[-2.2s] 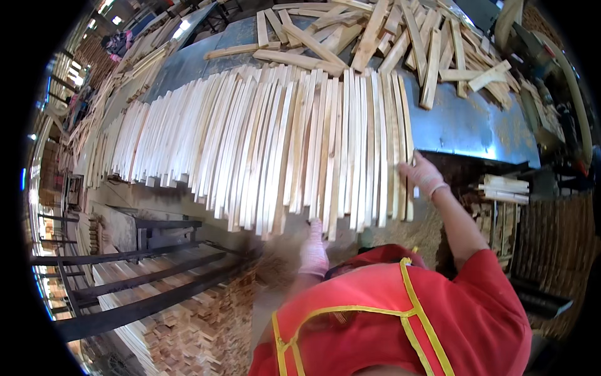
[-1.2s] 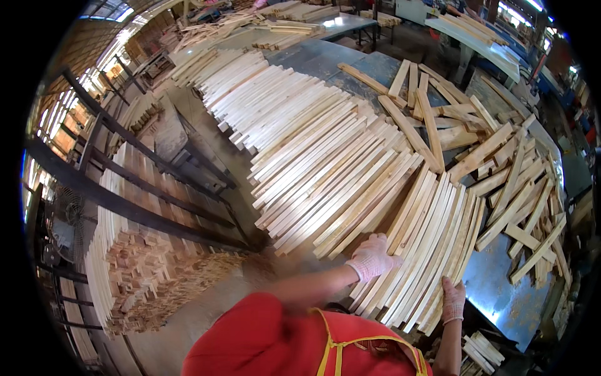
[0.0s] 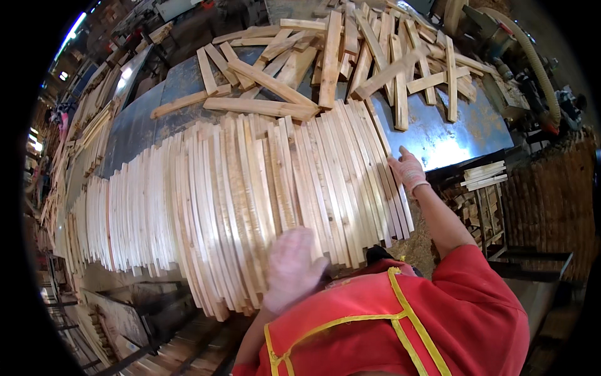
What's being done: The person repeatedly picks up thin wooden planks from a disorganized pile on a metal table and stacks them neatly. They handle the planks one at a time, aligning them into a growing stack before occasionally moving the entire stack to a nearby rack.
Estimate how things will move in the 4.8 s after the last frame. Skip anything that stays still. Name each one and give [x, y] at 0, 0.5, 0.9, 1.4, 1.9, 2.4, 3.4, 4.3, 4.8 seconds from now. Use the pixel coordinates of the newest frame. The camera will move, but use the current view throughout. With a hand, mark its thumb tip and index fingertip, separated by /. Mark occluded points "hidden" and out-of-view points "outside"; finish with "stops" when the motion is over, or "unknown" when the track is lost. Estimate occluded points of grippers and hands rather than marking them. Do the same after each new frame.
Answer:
bundle of pale planks: [355, 183] [349, 181] [367, 172] [369, 174] [379, 171] [379, 161] [374, 172] [381, 233] outside
thin wooden plank: hidden hidden [349, 187] [349, 187] [349, 192] [356, 173] [371, 61] hidden hidden
left hand: [320, 259]/[310, 229] [323, 262]/[335, 259] [351, 232]/[331, 234] [364, 208]/[342, 200] [347, 200]/[317, 198] [346, 201]/[320, 202] [356, 211]/[324, 206] [394, 302]/[367, 289] outside
right hand: [386, 158]/[401, 145] [377, 175]/[381, 153] [390, 162]/[390, 151] [399, 162]/[399, 147] [372, 221]/[365, 196] [388, 218]/[370, 195] [401, 160]/[403, 150] [411, 256]/[388, 240] outside

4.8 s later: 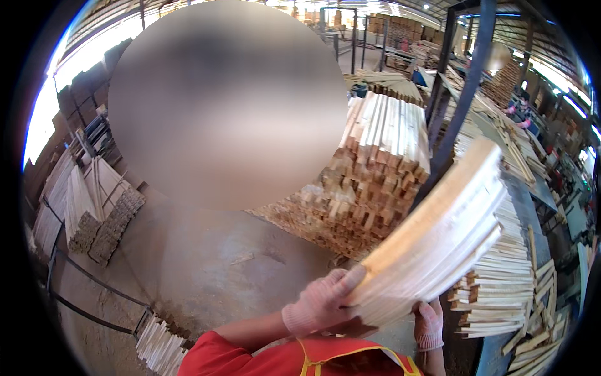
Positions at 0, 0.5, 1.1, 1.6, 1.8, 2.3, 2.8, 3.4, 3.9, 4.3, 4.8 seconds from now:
bundle of pale planks: [432, 240] [266, 129] [307, 139] [358, 120] [358, 120] hidden hidden hidden hidden hidden hidden
thin wooden plank: [525, 306] [525, 306] [525, 306] [525, 306] [525, 306] [525, 306] [525, 306] [525, 306] [529, 302] [486, 348] [486, 340]
thin wooden plank: hidden hidden hidden hidden hidden hidden hidden outside [508, 374] [496, 374] [492, 342]
left hand: [359, 312]/[359, 269] [241, 155]/[224, 128] [287, 120]/[281, 121] [290, 126]/[290, 100] [343, 196]/[355, 173] [435, 357]/[459, 350] [502, 349]/[504, 334] [521, 348]/[528, 336] [532, 307]/[533, 298] [464, 363]/[471, 351] [474, 347]/[486, 339]
right hand: [423, 303]/[420, 289] [295, 149]/[300, 129] [306, 168]/[311, 140] [312, 185]/[325, 163] [370, 273]/[388, 262] outside outside outside outside outside/[487, 375] [487, 350]/[487, 346]

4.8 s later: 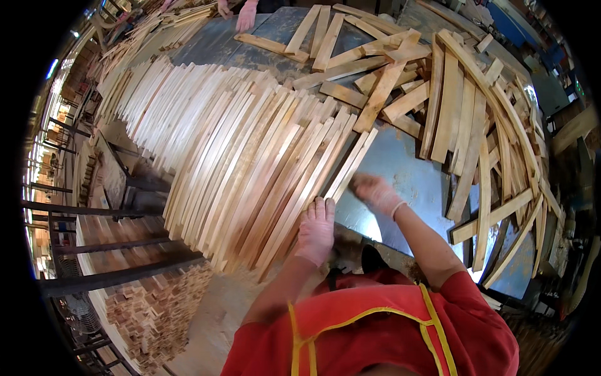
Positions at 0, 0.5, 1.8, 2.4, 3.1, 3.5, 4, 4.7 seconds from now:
thin wooden plank: [387, 83] [372, 71] [383, 49] [383, 49] hidden hidden hidden hidden
thin wooden plank: hidden hidden [448, 108] [416, 112] [348, 182] [339, 184] [242, 157] [230, 174]
thin wooden plank: hidden hidden hidden [496, 146] [496, 146] [441, 136] [395, 197] [328, 204]
left hand: [328, 221]/[327, 198] [323, 225]/[326, 201] [326, 211]/[328, 186] [330, 209]/[333, 186] [353, 196]/[350, 194] [342, 210]/[333, 200] [234, 209]/[220, 185] [329, 233]/[321, 204]
right hand: [354, 191]/[350, 183] [365, 115]/[365, 113] [455, 115]/[462, 100] [422, 128]/[411, 122] [353, 219]/[347, 198] [424, 138]/[432, 146] [373, 235]/[376, 222] [354, 216]/[354, 198]

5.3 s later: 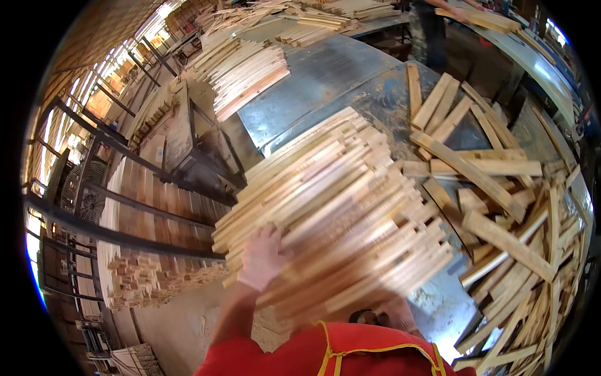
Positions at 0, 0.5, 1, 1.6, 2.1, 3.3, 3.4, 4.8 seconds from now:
large stack of pale planks: [333, 216] [297, 161] [286, 149] [280, 149] stops
thin wooden plank: hidden hidden hidden [496, 266] [457, 239] [363, 221] [363, 221] [356, 186]
thin wooden plank: hidden hidden hidden [445, 271] [395, 237] [365, 235] [365, 235] [374, 215]
left hand: [290, 251]/[284, 228] [255, 174]/[254, 156] [237, 135]/[235, 123] [317, 217]/[329, 195] [291, 205]/[300, 183] [249, 146]/[252, 131] [250, 146]/[253, 131] [320, 221]/[323, 189]
right hand: [377, 290]/[381, 280] [336, 236]/[337, 231] [301, 183]/[304, 187] [428, 297]/[461, 289] [410, 245]/[425, 251] [359, 255]/[381, 241] [358, 255]/[381, 241] [352, 233]/[360, 237]

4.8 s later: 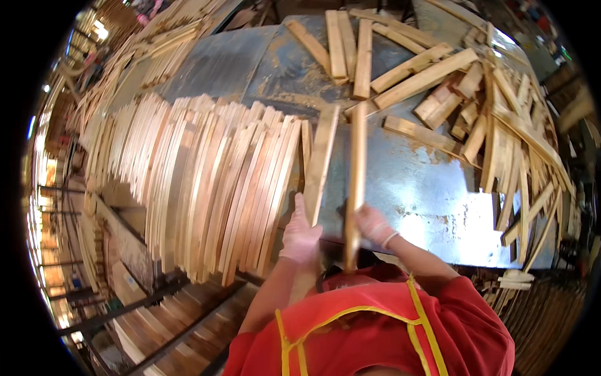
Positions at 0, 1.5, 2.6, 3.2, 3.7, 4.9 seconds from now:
thin wooden plank: [424, 79] [436, 79] [420, 141] [425, 145] [314, 202] hidden
thin wooden plank: hidden [522, 208] [518, 178] [513, 181] [338, 194] hidden
thin wooden plank: [427, 138] [427, 138] [427, 138] [427, 138] [427, 138] [441, 186]
left hand: [317, 226]/[296, 196] [385, 127]/[371, 102] [331, 252]/[321, 221] [386, 200]/[382, 173] [330, 266]/[320, 238] [406, 208]/[417, 178]
right hand: [352, 213]/[358, 209] [514, 210]/[522, 208] [378, 198]/[383, 184] [503, 183]/[510, 180] [332, 223]/[339, 206] [495, 224]/[495, 221]

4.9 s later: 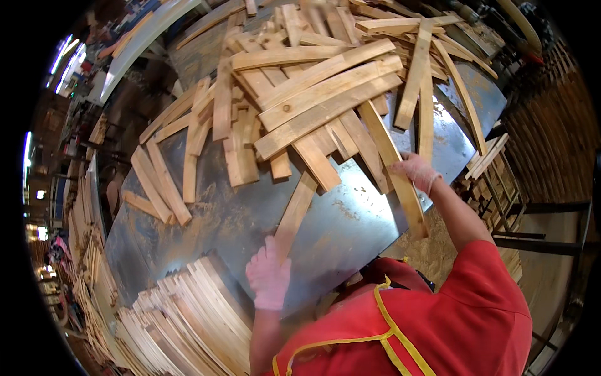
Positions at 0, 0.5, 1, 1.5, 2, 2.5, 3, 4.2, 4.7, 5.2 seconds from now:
thin wooden plank: [294, 214] [245, 295] [235, 320] hidden hidden hidden hidden hidden hidden hidden
thin wooden plank: [393, 169] [280, 286] [239, 321] [243, 312] hidden hidden hidden hidden hidden hidden
thin wooden plank: [327, 115] [327, 115] [327, 115] [274, 196] [244, 267] [246, 313] hidden hidden hidden hidden
thin wooden plank: [331, 91] [331, 91] [331, 91] [331, 91] [315, 162] [245, 287] [251, 310] hidden hidden hidden
thin wooden plank: hidden hidden hidden hidden [353, 137] [353, 137] [362, 140] [263, 291] [255, 310] hidden
thin wooden plank: hidden hidden hidden hidden hidden [293, 140] [293, 140] [296, 265] [262, 305] [258, 304]
thin wooden plank: hidden hidden hidden hidden hidden hidden hidden hidden [258, 115] [232, 175]
left hand: [285, 264]/[265, 239] [278, 348]/[272, 336] [283, 335]/[258, 327] [310, 249]/[303, 236] [285, 302]/[270, 297] [285, 320]/[261, 316] [300, 305]/[271, 293] [314, 337]/[304, 325] [313, 326]/[285, 320] [328, 285]/[303, 273]
right hand: [390, 168]/[391, 160] [298, 306]/[300, 298] [273, 263]/[267, 247] [291, 161]/[286, 146] [342, 150]/[329, 142] [253, 295]/[257, 281] [345, 179]/[331, 172] [301, 287]/[303, 267] [292, 189]/[286, 162] [263, 145]/[245, 137]

